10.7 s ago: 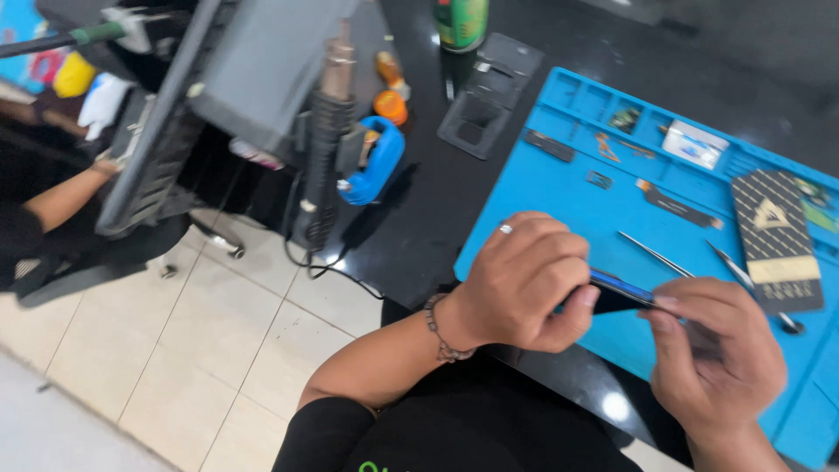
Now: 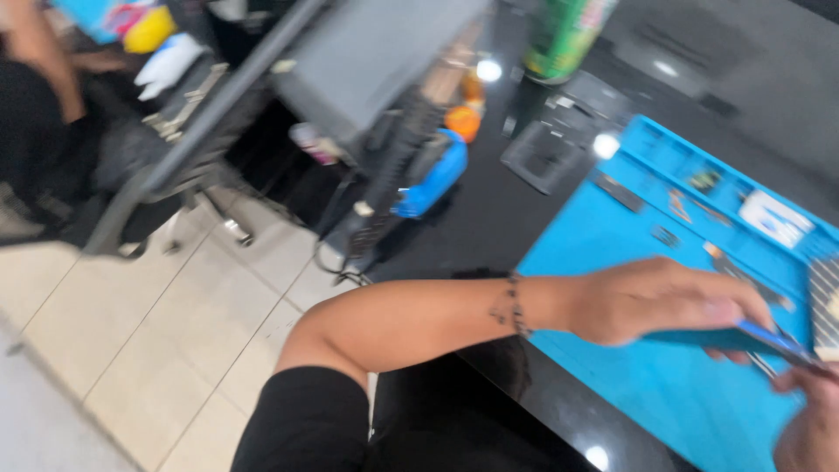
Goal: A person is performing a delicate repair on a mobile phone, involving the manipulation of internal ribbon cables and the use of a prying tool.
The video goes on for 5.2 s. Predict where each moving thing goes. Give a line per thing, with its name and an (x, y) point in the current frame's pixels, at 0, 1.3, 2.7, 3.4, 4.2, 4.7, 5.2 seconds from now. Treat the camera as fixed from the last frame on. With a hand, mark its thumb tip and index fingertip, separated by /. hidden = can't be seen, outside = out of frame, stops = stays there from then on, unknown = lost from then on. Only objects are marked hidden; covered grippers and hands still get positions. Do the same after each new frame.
blue smartphone: (754, 341) (801, 394) outside outside (823, 387) (781, 357) (789, 360)
left hand: (728, 310)/(767, 340) (821, 458)/(829, 426) outside/(837, 419) outside/(830, 427) (789, 409)/(808, 394) (717, 352)/(746, 346) (733, 364)/(747, 351)
right hand: (783, 383)/(792, 384) (802, 404)/(811, 408) (820, 438)/(834, 437) (821, 443)/(817, 434) (799, 415)/(821, 418) (807, 394)/(819, 400) (812, 400)/(811, 402)

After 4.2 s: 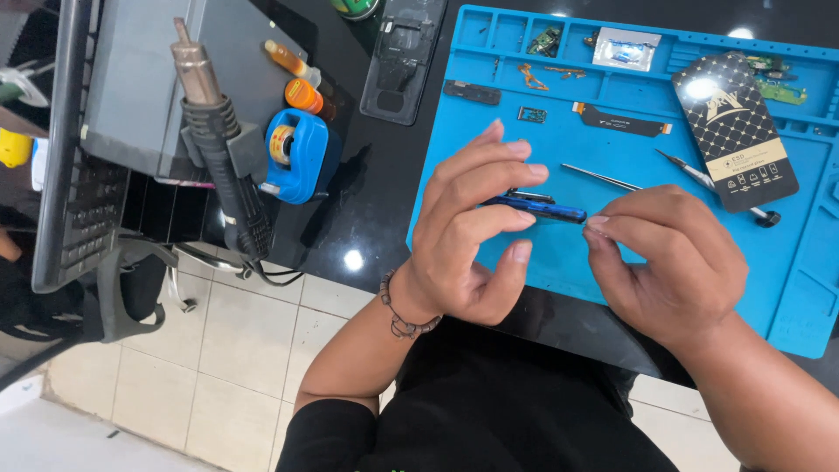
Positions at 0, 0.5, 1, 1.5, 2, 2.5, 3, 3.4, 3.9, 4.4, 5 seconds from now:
blue smartphone: (535, 208) (513, 197) (508, 198) (508, 200) (502, 203) (498, 206) (506, 208) (507, 211) (527, 206) (555, 214) (566, 219)
small gray prying pick: hidden (588, 209) (586, 213) (584, 212) (583, 215) (581, 219) (583, 220) (575, 221) (590, 222) (596, 223) (667, 195)
left hand: (518, 239)/(526, 220) (475, 215)/(487, 200) (470, 223)/(488, 204) (460, 205)/(485, 194) (457, 203)/(479, 198) (457, 207)/(481, 199) (463, 208)/(483, 202) (463, 212)/(481, 208) (490, 226)/(489, 215) (562, 249)/(567, 231) (565, 241)/(562, 231)
right hand: (589, 229)/(602, 225) (597, 207)/(612, 207) (601, 210)/(609, 211) (603, 207)/(610, 213) (602, 213)/(610, 214) (602, 218)/(610, 214) (605, 211)/(609, 216) (592, 215)/(598, 219) (581, 223)/(582, 218) (585, 217)/(587, 219) (655, 191)/(656, 197)

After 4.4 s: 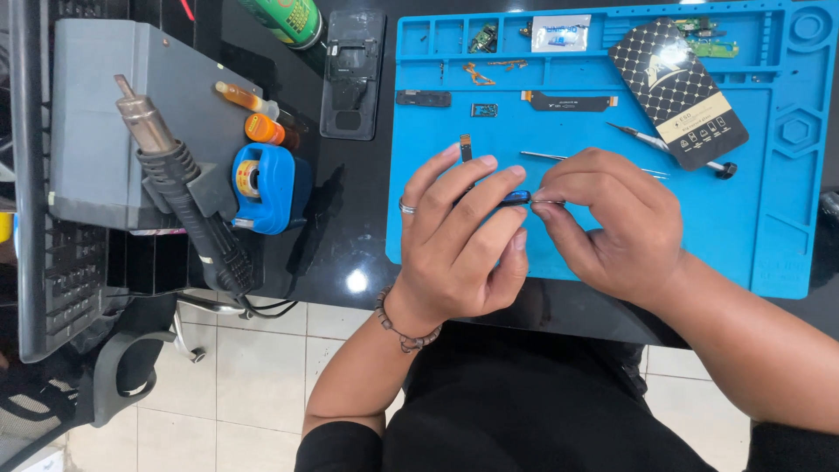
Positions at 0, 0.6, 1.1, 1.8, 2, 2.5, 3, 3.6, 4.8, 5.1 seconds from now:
blue smartphone: (505, 199) (514, 202) (517, 202) (520, 197) (522, 194) (520, 193) (520, 189) (523, 185) (534, 192) (520, 186)
black and gold patterned screen protector: (678, 93) (678, 93) (676, 91) (666, 239) (661, 313) (704, 187) (690, 221) (688, 242) (684, 198) (721, 145)
small gray prying pick: (547, 202) (608, 163) (561, 226) stops
left hand: (516, 231)/(520, 214) (514, 223)/(514, 214) (516, 219)/(513, 212) (518, 213)/(515, 214) (517, 209)/(514, 210) (516, 207)/(514, 206) (514, 204)/(513, 202) (514, 201)/(517, 198) (521, 200)/(523, 200) (506, 199)/(512, 197)
right hand: (539, 198)/(542, 199) (600, 163)/(603, 168) (674, 143)/(759, 55) (582, 207)/(579, 192) (552, 222)/(569, 200) (547, 203)/(564, 191) (540, 199)/(553, 191) (536, 191)/(552, 191) (550, 203)/(564, 194) (629, 160)/(679, 123)

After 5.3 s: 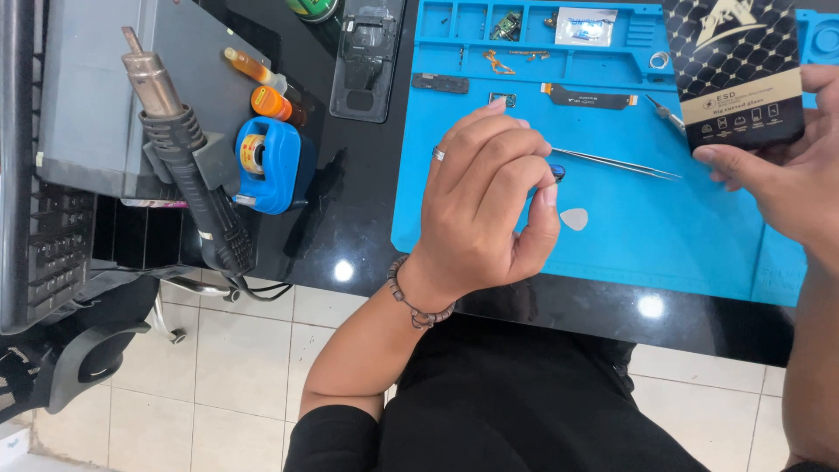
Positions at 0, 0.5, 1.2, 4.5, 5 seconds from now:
blue smartphone: (554, 172) (552, 177) (499, 179) (531, 183) (512, 169)
black and gold patterned screen protector: (737, 63) (710, 85) stops
left hand: (540, 184)/(544, 183) (539, 191)/(541, 190) (468, 206)/(470, 179) (510, 197)/(505, 162) (488, 179)/(487, 177)
right hand: (700, 149)/(775, 83) (561, 198)/(565, 197) (541, 179)/(556, 179) unknown

